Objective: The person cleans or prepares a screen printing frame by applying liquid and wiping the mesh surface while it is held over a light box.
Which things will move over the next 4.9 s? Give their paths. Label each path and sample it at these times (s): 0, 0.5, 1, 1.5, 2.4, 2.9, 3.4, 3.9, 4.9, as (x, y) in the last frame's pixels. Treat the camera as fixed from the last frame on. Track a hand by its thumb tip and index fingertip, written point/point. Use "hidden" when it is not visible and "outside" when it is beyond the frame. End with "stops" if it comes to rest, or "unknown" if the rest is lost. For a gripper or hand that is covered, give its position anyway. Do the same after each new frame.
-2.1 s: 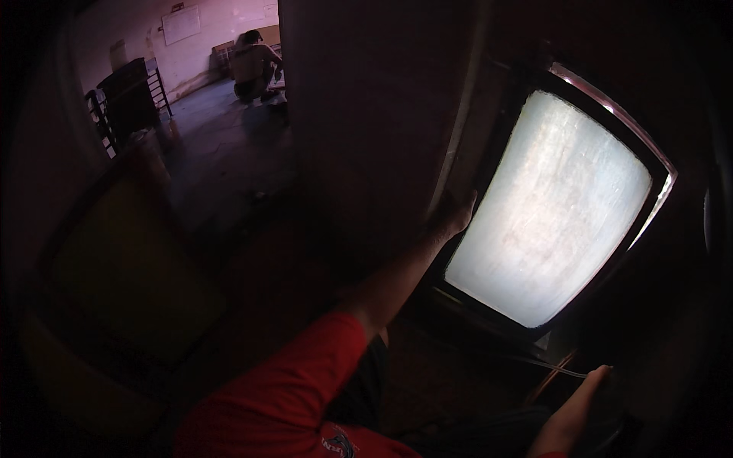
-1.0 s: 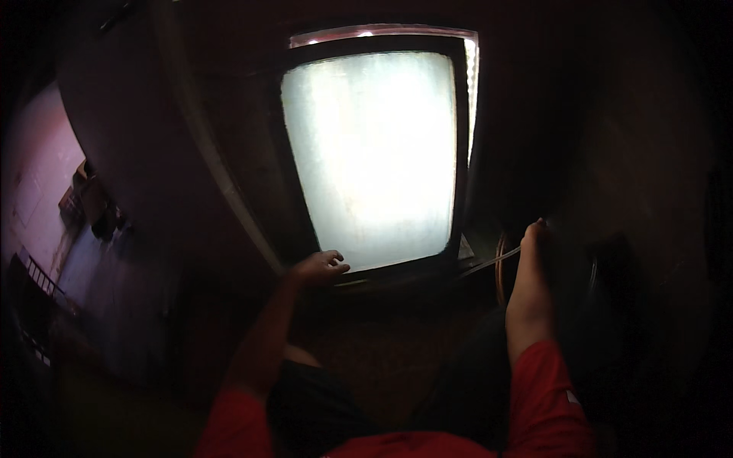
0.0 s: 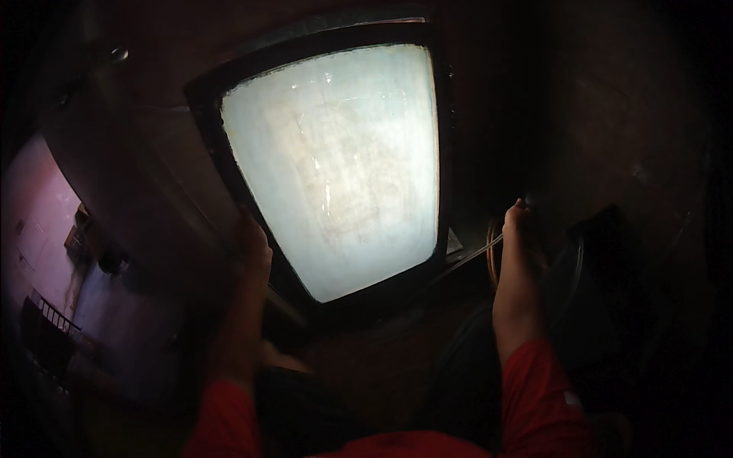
screen printing frame with pale blue mesh: (338, 169) (293, 192) (145, 301) (153, 389) (179, 425) (168, 395) (170, 334) (234, 241) (344, 165)
spray nozzle with clear hose: (522, 205) (514, 203) (508, 198) (513, 196) (513, 171) (530, 167) (535, 196) (487, 193) (502, 213)
left hand: (241, 205)/(250, 210) (176, 275)/(183, 267) (123, 410)/(122, 407) outside outside outside (137, 446)/(145, 445) (153, 329)/(162, 324) (244, 179)/(248, 189)
right hand: (520, 198)/(523, 207) (511, 197)/(511, 206) (504, 193)/(505, 200) (508, 194)/(512, 202) (510, 166)/(517, 180) (525, 160)/(526, 170) (529, 186)/(530, 197) (481, 184)/(477, 195) (500, 207)/(499, 217)

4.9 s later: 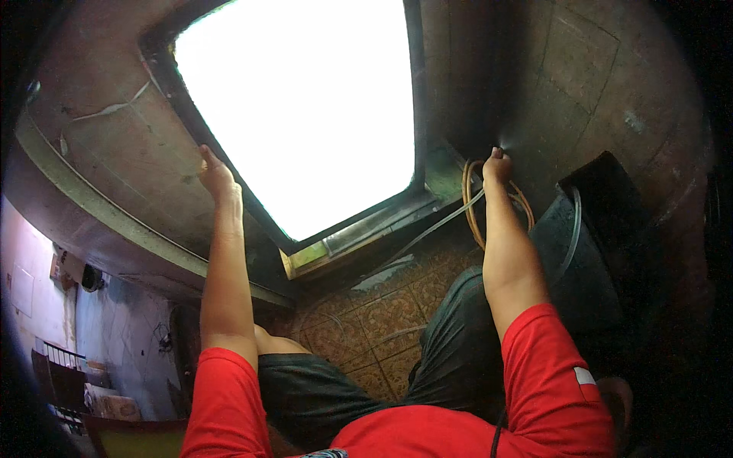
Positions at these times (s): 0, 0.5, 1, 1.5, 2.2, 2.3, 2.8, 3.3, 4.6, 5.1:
screen printing frame with pale blue mesh: (312, 109) (309, 116) (310, 133) stops
spray nozzle with clear hose: (499, 152) (506, 151) (503, 151) (486, 139) (395, 111) (396, 106) (400, 107) (391, 101) (401, 126) (394, 130)
left hand: (200, 144)/(210, 153) (214, 141)/(233, 153) (237, 154)/(219, 160) (434, 193)/(426, 193) (334, 255)/(338, 252) (333, 257)/(338, 254) (331, 268)/(333, 262) (329, 269)/(331, 265) stops
right hand: (496, 146)/(496, 156) (501, 144)/(501, 154) (499, 144)/(498, 156) (482, 135)/(481, 141) (390, 105)/(397, 109) (392, 101)/(399, 106) (397, 102)/(403, 106) (386, 98)/(394, 104) (392, 121)/(400, 127) (385, 128)/(394, 132)

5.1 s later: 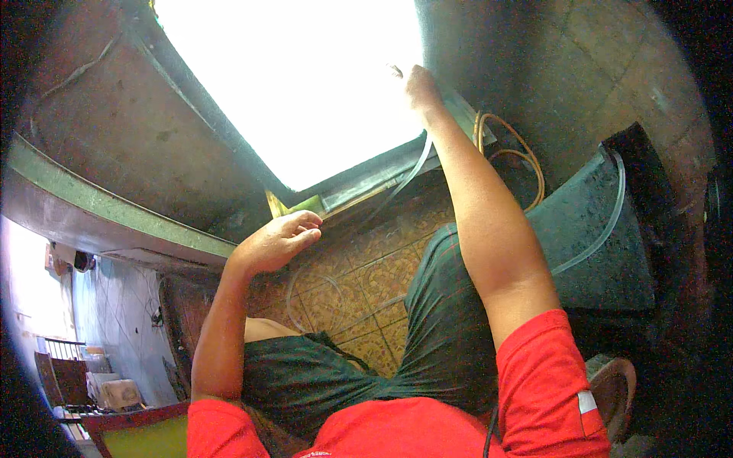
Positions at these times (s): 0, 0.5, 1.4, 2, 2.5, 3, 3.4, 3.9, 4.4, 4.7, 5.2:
spray nozzle with clear hose: (397, 72) (382, 77) (383, 77) (373, 81) (353, 89) (340, 93) (334, 91) (332, 98) (322, 105) (331, 94) (335, 82)
left hand: (319, 233)/(319, 227) (315, 235)/(314, 229) (310, 238)/(309, 229) (309, 238)/(308, 229) (307, 237)/(306, 228) (306, 238)/(304, 228) stops
right hand: (387, 68)/(397, 75) (371, 76)/(386, 83) (379, 75)/(390, 86) (369, 79)/(380, 88) (348, 87)/(370, 93) (336, 92)/(355, 98) (327, 89)/(352, 98) (323, 99)/(331, 93) (315, 104)/(322, 97) (320, 93)/(329, 88) (320, 81)/(330, 77)

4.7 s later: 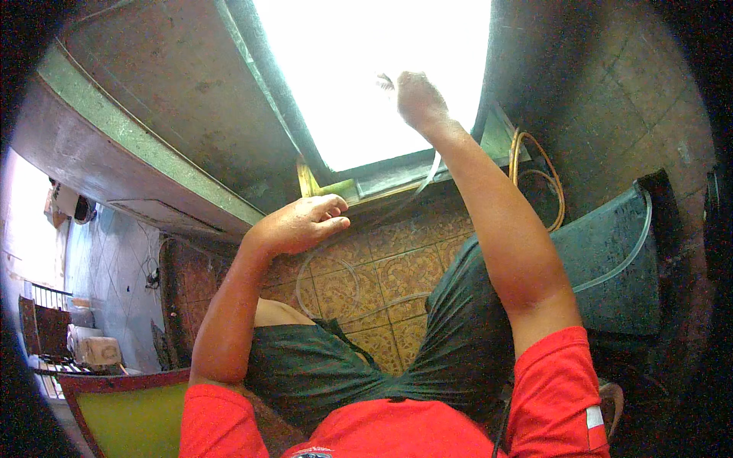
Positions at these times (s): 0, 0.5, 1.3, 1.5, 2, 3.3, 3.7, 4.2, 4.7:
spray nozzle with clear hose: (386, 82) (396, 71) (405, 60) (409, 58) (415, 47) (412, 116) (423, 126) (449, 130) (419, 95)
right hand: (376, 79)/(384, 77) (383, 66)/(390, 65) (396, 64)/(415, 77) (401, 58)/(419, 73) (405, 40)/(422, 61) (622, 74)/(620, 48) unknown

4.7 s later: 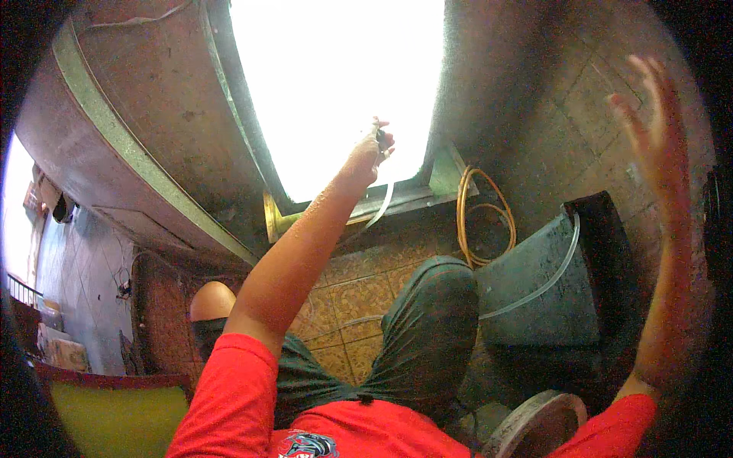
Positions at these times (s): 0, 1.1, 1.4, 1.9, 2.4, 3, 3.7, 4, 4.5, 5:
spray nozzle with clear hose: (380, 137) (355, 81) (359, 79) (362, 119) (359, 130) (341, 129) (344, 99) (340, 89) (344, 80) (339, 71)
left hand: (380, 121)/(394, 127) (355, 78)/(362, 75) (323, 141)/(328, 146) (313, 198)/(314, 199) (321, 201)/(315, 195) (318, 202)/(311, 195) stops
right hand: (591, 102)/(606, 57) (348, 89)/(354, 95) (356, 81)/(358, 84) (364, 132)/(363, 126) (361, 143)/(360, 137) (343, 135)/(351, 136) (342, 108)/(349, 107) (342, 91)/(354, 98) (342, 82)/(354, 91) (336, 74)/(343, 71)

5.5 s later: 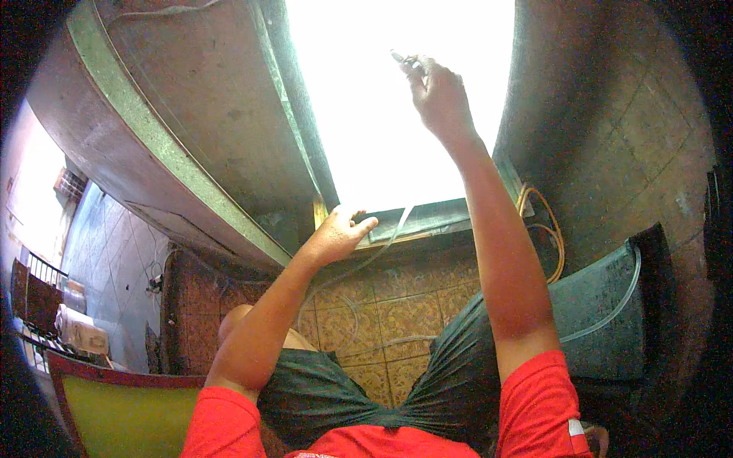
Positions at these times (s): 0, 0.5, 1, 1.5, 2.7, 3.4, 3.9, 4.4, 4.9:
spray nozzle with clear hose: (408, 63) (422, 48) (444, 69) (472, 90) (436, 147) (436, 133) (436, 128) (440, 119) (461, 126)
left hand: (375, 221)/(363, 211) (372, 222)/(360, 212) (372, 222)/(361, 213) (379, 221)/(366, 210) (372, 209)/(360, 199) stops
right hand: (404, 66)/(412, 62) (417, 54)/(425, 57) (440, 79)/(447, 77) (469, 98)/(472, 94) (444, 161)/(443, 154) (442, 146)/(450, 151) (438, 140)/(445, 141) (441, 137)/(447, 136) (463, 131)/(463, 124)

